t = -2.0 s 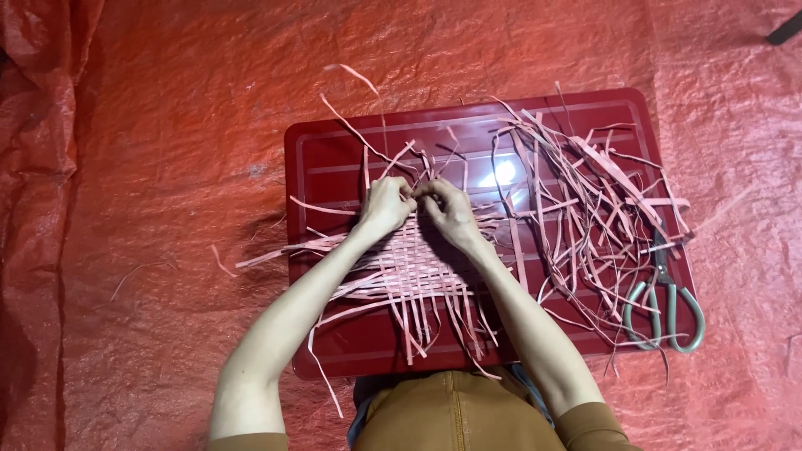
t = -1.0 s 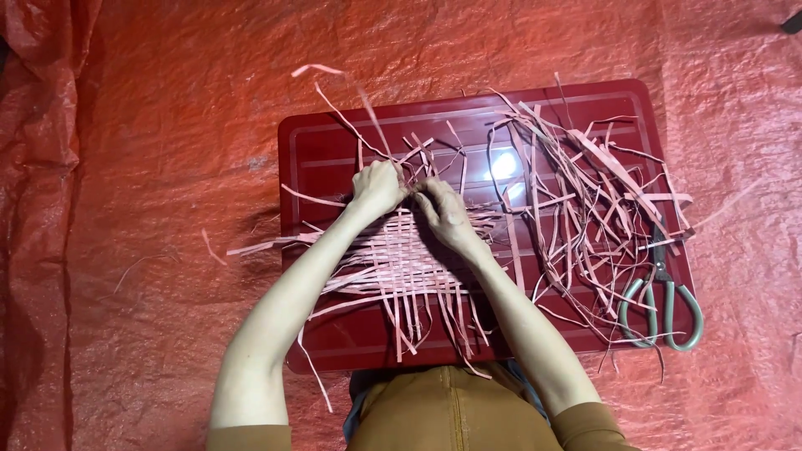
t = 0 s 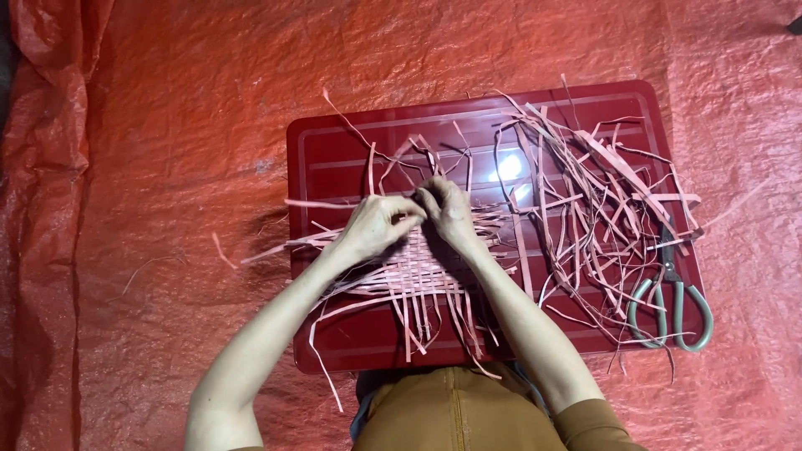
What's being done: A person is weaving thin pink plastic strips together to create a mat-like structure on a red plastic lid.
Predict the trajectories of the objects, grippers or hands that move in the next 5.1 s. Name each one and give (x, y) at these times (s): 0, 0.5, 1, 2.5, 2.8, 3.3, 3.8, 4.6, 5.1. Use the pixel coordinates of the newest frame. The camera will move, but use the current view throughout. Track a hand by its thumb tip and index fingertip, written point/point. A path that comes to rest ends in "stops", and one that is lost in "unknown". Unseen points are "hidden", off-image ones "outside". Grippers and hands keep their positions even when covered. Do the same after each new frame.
thin pink plastic strip: (386, 205) (386, 200) (385, 198) (373, 199) (379, 190) stops
left hand: (416, 218)/(425, 214) (414, 184)/(426, 179) (400, 197)/(404, 197) (391, 202)/(407, 176) (395, 226)/(407, 223) (377, 218)/(379, 214) (381, 216)/(384, 213) (382, 200)/(382, 201) (379, 201)/(380, 198)
right hand: (416, 193)/(414, 191) (412, 199)/(415, 195) (408, 200)/(410, 197) (400, 206)/(397, 197) (403, 205)/(402, 198) (402, 203)/(401, 195) (399, 205)/(399, 198) stops

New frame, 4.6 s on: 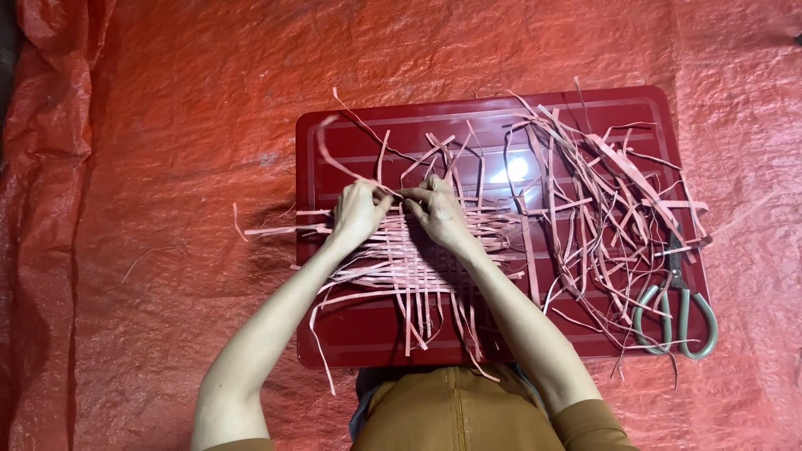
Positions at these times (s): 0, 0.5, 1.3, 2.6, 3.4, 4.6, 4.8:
left hand: (391, 197)/(391, 199) (388, 198)/(389, 196) (379, 213)/(385, 190) (438, 244)/(420, 202) stops
right hand: (408, 204)/(400, 197) (404, 201)/(402, 196) (414, 200)/(406, 192) (446, 229)/(451, 197) (448, 228)/(448, 204) stops

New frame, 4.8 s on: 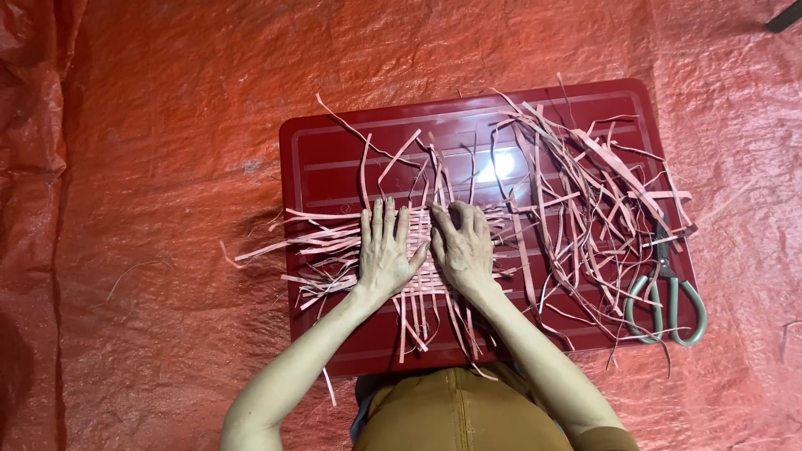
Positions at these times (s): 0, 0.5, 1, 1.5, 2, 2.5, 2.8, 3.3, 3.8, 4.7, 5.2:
left hand: (428, 245)/(405, 210) (428, 246)/(406, 209) (428, 246)/(411, 210) (430, 245)/(426, 215) (433, 247)/(429, 211) (432, 246)/(429, 210) (432, 246)/(429, 211) (426, 242)/(432, 217) (371, 236)/(361, 226) (376, 264)/(370, 225) (380, 269)/(373, 225)

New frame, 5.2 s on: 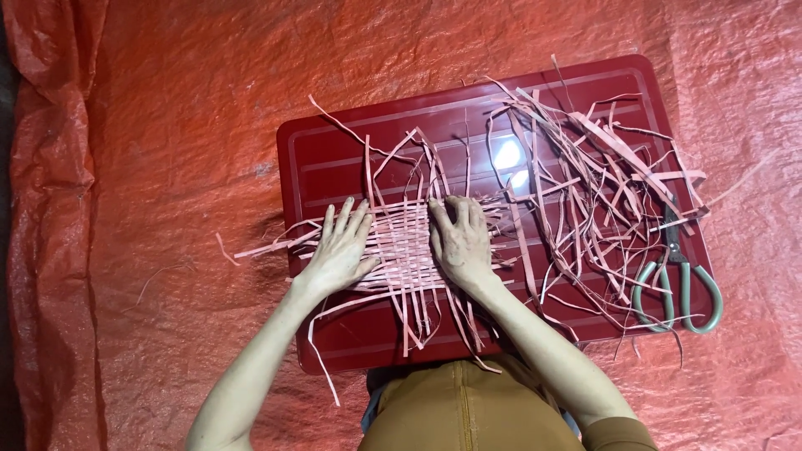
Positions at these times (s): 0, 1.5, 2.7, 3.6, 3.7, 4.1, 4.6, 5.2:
left hand: (376, 265)/(368, 221) (383, 266)/(372, 219) (384, 263)/(383, 210) (385, 264)/(383, 215) (384, 264)/(382, 215) (380, 250)/(381, 212) (431, 245)/(413, 206) (431, 245)/(414, 205)

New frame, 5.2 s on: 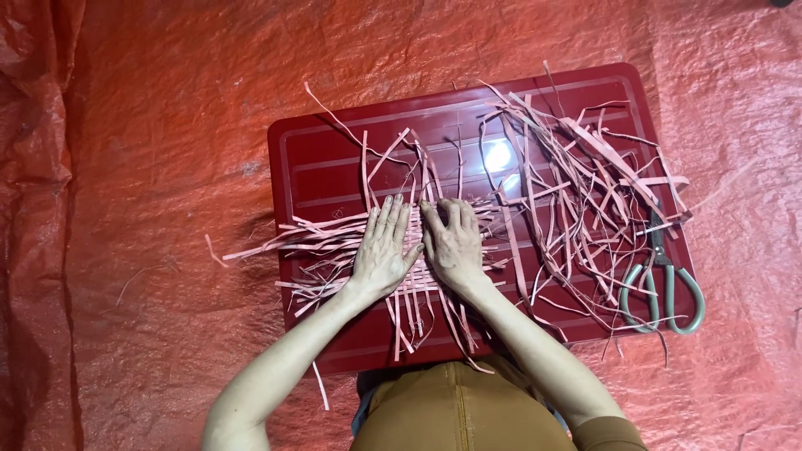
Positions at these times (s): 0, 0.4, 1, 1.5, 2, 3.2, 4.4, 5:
left hand: (425, 246)/(408, 207) (423, 248)/(408, 209) (423, 248)/(408, 207) (423, 246)/(408, 207) (422, 245)/(408, 206) (422, 246)/(407, 206) (411, 255)/(406, 218) (417, 296)/(417, 249)
right hand: (429, 230)/(425, 208) (444, 219)/(439, 201) (430, 233)/(425, 202) (430, 235)/(421, 203) (428, 233)/(420, 202) (429, 237)/(421, 206) (483, 251)/(467, 238) (475, 286)/(467, 273)

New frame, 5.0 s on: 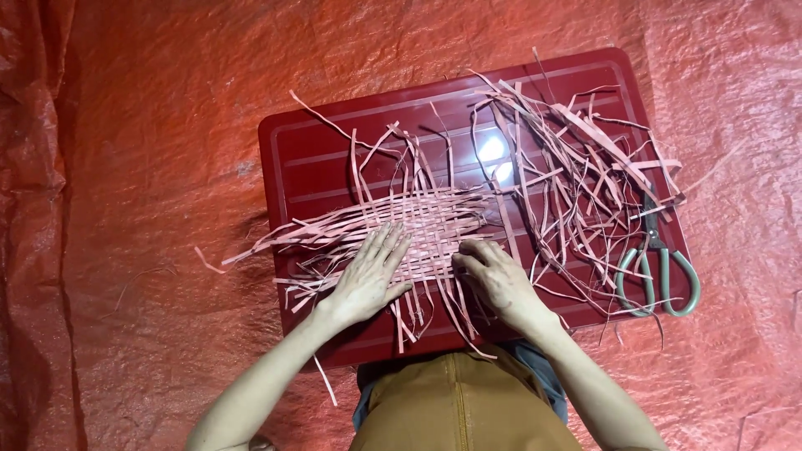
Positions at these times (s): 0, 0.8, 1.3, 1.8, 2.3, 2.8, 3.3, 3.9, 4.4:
left hand: (411, 288)/(410, 241) (409, 281)/(410, 238) (401, 245)/(404, 216) (404, 231)/(402, 200) stops
right hand: (469, 276)/(460, 264) (466, 277)/(457, 265) (413, 240)/(415, 209) (412, 233)/(409, 199) (414, 227)/(403, 188) (413, 226)/(404, 192) (414, 225)/(405, 192) (509, 214)/(497, 199) (567, 189)/(580, 190)

